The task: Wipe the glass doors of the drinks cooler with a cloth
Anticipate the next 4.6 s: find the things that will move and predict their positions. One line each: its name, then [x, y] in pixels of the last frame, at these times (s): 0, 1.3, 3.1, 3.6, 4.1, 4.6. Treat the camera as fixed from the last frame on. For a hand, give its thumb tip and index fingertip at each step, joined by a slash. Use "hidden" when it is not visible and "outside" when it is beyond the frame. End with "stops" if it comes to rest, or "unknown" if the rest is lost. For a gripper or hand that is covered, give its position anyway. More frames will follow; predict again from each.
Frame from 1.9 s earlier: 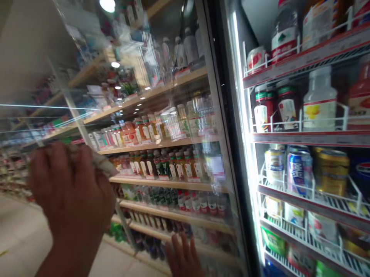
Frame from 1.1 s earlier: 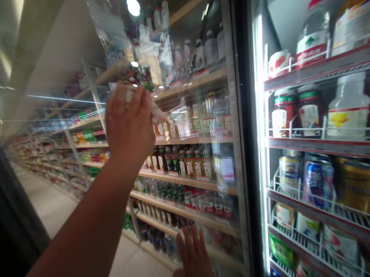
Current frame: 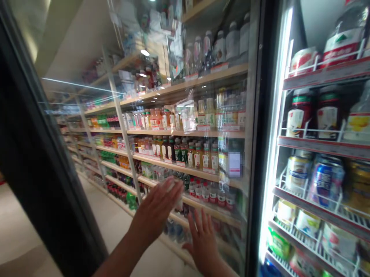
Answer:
crumpled off-white cloth: [172, 192] [166, 216] [227, 176] [233, 167] [212, 178] [183, 188]
black-framed glass cooler door: [156, 142] [155, 138] hidden [164, 143] [174, 169] [168, 167]
left hand: [160, 194]/[177, 178] [162, 235]/[156, 212] unknown
right hand: [182, 245]/[188, 216] [157, 250]/[157, 235] [219, 186]/[227, 171] [223, 182]/[232, 166] [198, 199]/[208, 179] [170, 213]/[172, 192]

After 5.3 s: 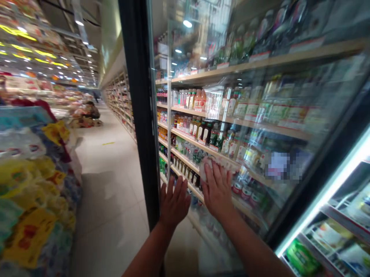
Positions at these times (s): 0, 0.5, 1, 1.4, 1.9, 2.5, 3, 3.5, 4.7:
crumpled off-white cloth: [213, 170] [221, 169] [247, 166] [292, 165] [305, 165] [244, 202] [255, 195] [224, 212] [256, 180]
black-framed glass cooler door: [220, 138] [222, 138] [222, 137] [225, 138] [226, 140] [228, 151] [228, 152] [229, 153] [231, 149]
left hand: [190, 195]/[188, 183] [192, 196]/[191, 183] [193, 196]/[192, 190] [189, 192]/[194, 183] [189, 193]/[196, 185] [192, 197]/[194, 184] stops
right hand: [207, 187]/[207, 171] [209, 184]/[214, 168] [230, 179]/[244, 165] [270, 175]/[291, 162] [283, 175]/[304, 163] [242, 213]/[239, 200] [245, 210]/[247, 195] [224, 226]/[214, 215] [241, 198]/[248, 180]

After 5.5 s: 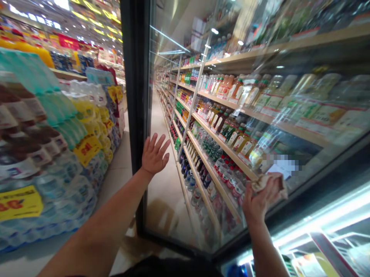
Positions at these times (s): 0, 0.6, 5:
crumpled off-white cloth: [269, 185] [208, 163] [162, 145]
right hand: [247, 184]/[272, 179] [197, 174]/[203, 157] unknown

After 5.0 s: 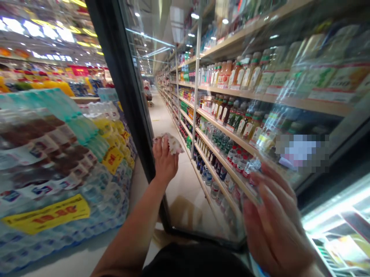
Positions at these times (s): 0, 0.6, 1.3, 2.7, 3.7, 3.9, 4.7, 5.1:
crumpled off-white cloth: [169, 145] [171, 109] [167, 169] [207, 156] [169, 143] [187, 144] [205, 143] [209, 146]
black-framed glass cooler door: [217, 119] [218, 115] [220, 118] [220, 117] [197, 106] [204, 110] [209, 109] [211, 106]
left hand: [176, 154]/[175, 144] [187, 131]/[184, 111] [175, 175]/[174, 164] [213, 168]/[213, 154] [155, 165]/[150, 149] [169, 163]/[163, 148] [177, 151]/[172, 138] [178, 149]/[173, 137]

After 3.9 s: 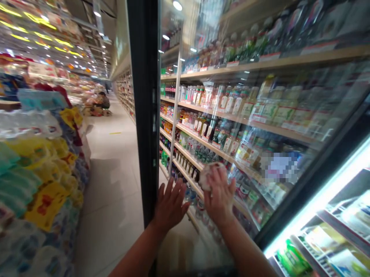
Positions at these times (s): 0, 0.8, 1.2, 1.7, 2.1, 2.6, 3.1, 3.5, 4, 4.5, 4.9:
crumpled off-white cloth: [213, 176] [226, 171] [228, 173] [219, 172] [240, 183] [247, 194] [257, 176] [251, 179] [253, 185] [243, 183] [231, 168]
black-framed glass cooler door: [225, 138] [222, 135] [222, 132] [220, 133] [218, 131] [216, 128] [216, 129] [215, 129] [218, 131] [220, 132] [223, 133]
left hand: [188, 201]/[185, 186] [188, 181]/[186, 169] [187, 178]/[185, 166] [187, 177]/[187, 166] [187, 177]/[187, 166] [187, 177]/[186, 167] [187, 178]/[185, 167] [188, 178]/[186, 167] [188, 179]/[188, 168] stops
right hand: [210, 186]/[210, 173] [222, 177]/[230, 164] [222, 177]/[233, 165] [214, 180]/[218, 166] [230, 186]/[242, 176] [237, 199]/[248, 189] [245, 188]/[252, 176] [242, 192]/[247, 179] [242, 195]/[249, 183] [231, 190]/[243, 178] [222, 180]/[226, 166]

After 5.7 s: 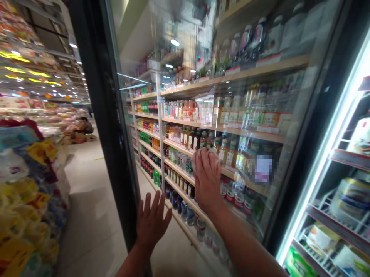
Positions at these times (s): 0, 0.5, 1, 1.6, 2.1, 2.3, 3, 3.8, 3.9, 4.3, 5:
crumpled off-white cloth: [205, 160] [242, 156] [200, 165] [199, 155] [261, 154] [269, 161] [231, 175] [272, 174] [266, 188] [269, 192] [238, 208]
black-framed glass cooler door: [202, 142] [202, 140] [203, 142] [204, 141] [204, 140] [205, 140] [202, 142] [202, 148] [202, 149] [202, 151] [204, 156]
right hand: [199, 178]/[196, 160] [232, 163]/[239, 148] [194, 175]/[196, 158] [194, 172]/[185, 156] [251, 161]/[261, 146] [260, 166]/[270, 153] [223, 186]/[223, 171] [259, 185]/[269, 170] [257, 194]/[266, 180] [257, 201]/[264, 187] [234, 222]/[227, 208]

